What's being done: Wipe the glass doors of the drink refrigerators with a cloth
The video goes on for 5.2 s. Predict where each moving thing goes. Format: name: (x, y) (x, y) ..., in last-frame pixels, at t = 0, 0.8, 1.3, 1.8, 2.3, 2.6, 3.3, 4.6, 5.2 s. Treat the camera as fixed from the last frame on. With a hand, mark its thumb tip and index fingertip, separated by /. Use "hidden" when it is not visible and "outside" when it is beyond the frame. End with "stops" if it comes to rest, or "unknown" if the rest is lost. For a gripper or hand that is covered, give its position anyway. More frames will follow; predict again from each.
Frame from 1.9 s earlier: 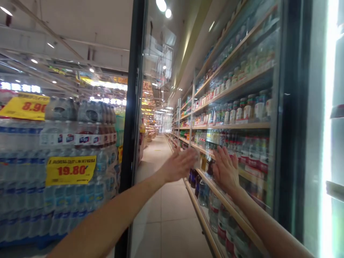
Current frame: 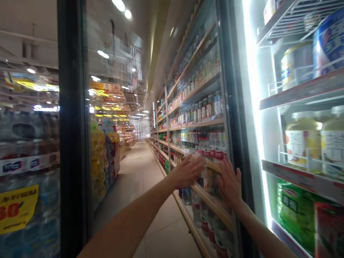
small pale wiping cloth: (197, 165) (188, 130) (188, 142) (200, 162) (215, 170) (188, 183) (219, 189) (221, 195) (206, 184)
left hand: (197, 175)/(205, 165) (166, 157)/(165, 141) (170, 158)/(166, 142) (170, 161)/(167, 145) (170, 175)/(168, 158) (171, 177)/(168, 161) (171, 196)/(170, 179) (169, 210)/(170, 194) (169, 211)/(170, 194)
right hand: (220, 175)/(220, 161) (183, 141)/(183, 130) (188, 153)/(183, 142) (200, 172)/(196, 161) (209, 180)/(205, 168) (190, 195)/(183, 186) (212, 198)/(210, 184) (211, 205)/(211, 191) (201, 195)/(199, 181)

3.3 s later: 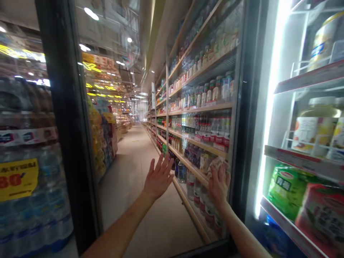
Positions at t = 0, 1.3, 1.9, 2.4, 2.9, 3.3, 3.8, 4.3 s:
small pale wiping cloth: (218, 171) (219, 176) (207, 165) (195, 166) (213, 151) (212, 145) (216, 144) (219, 141)
left hand: (173, 174)/(173, 160) (171, 187)/(172, 173) (170, 187)/(172, 173) (170, 187)/(172, 173) (168, 189)/(171, 175) (165, 157)/(163, 142) stops
right hand: (210, 178)/(210, 166) (209, 184)/(210, 172) (201, 175)/(201, 162) (197, 175)/(190, 164) (204, 162)/(203, 150) (204, 153)/(206, 141) (206, 151)/(209, 138) (211, 147)/(215, 134)

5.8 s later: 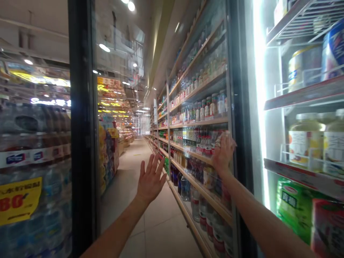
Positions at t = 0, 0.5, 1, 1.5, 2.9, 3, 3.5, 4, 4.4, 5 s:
small pale wiping cloth: (225, 142) (218, 137) (196, 137) (193, 132) (191, 109) (203, 105) (188, 103) (189, 96) (181, 100) (195, 104)
left hand: (166, 173)/(164, 159) (160, 163)/(160, 150) (155, 149)/(150, 134) (154, 149)/(150, 135) (145, 125)/(142, 113) (144, 123)/(140, 110) (143, 123)/(139, 111) (138, 124)/(134, 111) (138, 124)/(133, 111) (145, 133)/(137, 118)
right hand: (216, 148)/(221, 136) (210, 145)/(213, 132) (193, 148)/(189, 136) (191, 141)/(186, 128) (189, 119)/(184, 106) (199, 114)/(196, 102) (184, 112)/(180, 100) (182, 103)/(180, 91) (176, 109)/(172, 97) (187, 116)/(186, 103)

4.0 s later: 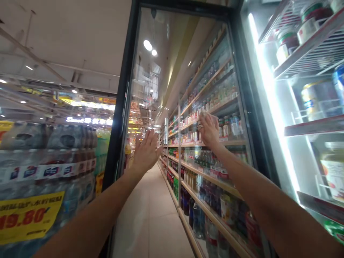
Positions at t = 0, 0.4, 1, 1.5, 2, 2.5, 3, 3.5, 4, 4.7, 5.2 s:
small pale wiping cloth: (206, 121) (199, 125) (212, 128) (212, 138) (210, 153) (210, 161) (237, 172) (252, 196) (244, 208) (210, 179) (197, 159)
left hand: (161, 145)/(158, 134) (161, 146)/(157, 134) (166, 154)/(160, 140) (180, 165)/(176, 148) (181, 164)/(176, 147) (184, 172)/(179, 154) (191, 193)/(188, 173) (196, 204)/(188, 180) (195, 218)/(190, 192) (183, 211)/(178, 188) (168, 192)/(162, 172)
right hand: (200, 127)/(198, 116) (194, 132)/(191, 122) (205, 138)/(204, 127) (210, 149)/(206, 136) (211, 165)/(203, 153) (210, 173)/(203, 160) (228, 181)/(228, 166) (239, 203)/(243, 188) (233, 216)/(236, 200) (204, 194)/(198, 180) (193, 175)/(187, 163)

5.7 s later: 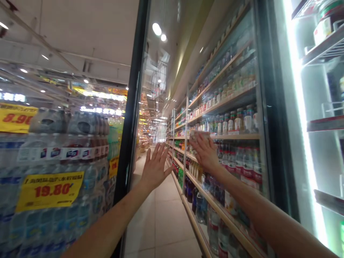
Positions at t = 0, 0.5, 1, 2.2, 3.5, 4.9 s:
small pale wiping cloth: (199, 140) (186, 125) (167, 118) (189, 192) (228, 201) (246, 200)
left hand: (172, 165)/(169, 149) (168, 149)/(163, 135) (155, 156)/(154, 141) (156, 216)/(158, 196) (184, 212)/(181, 194) (185, 212)/(181, 193)
right hand: (196, 152)/(190, 142) (186, 133)/(179, 124) (167, 126)/(160, 117) (184, 210)/(178, 200) (225, 211)/(217, 196) (232, 206)/(231, 189)

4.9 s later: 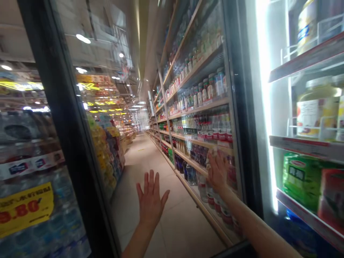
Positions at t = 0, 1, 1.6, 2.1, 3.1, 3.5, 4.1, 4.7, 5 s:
small pale wiping cloth: (217, 161) (187, 162) (179, 152) (120, 138) (145, 175) (144, 157) (101, 115) (157, 124) (157, 110)
left hand: (166, 188)/(157, 173) (165, 188)/(157, 173) (188, 162)/(186, 148) (137, 147)/(125, 133) (139, 176)/(147, 165) (138, 160)/(141, 147) (122, 126)/(113, 109) (154, 132)/(159, 119) (160, 122)/(161, 106)
right hand: (207, 169)/(204, 155) (188, 170)/(179, 161) (188, 164)/(187, 145) (177, 159)/(177, 144) (187, 134)/(186, 121) stops

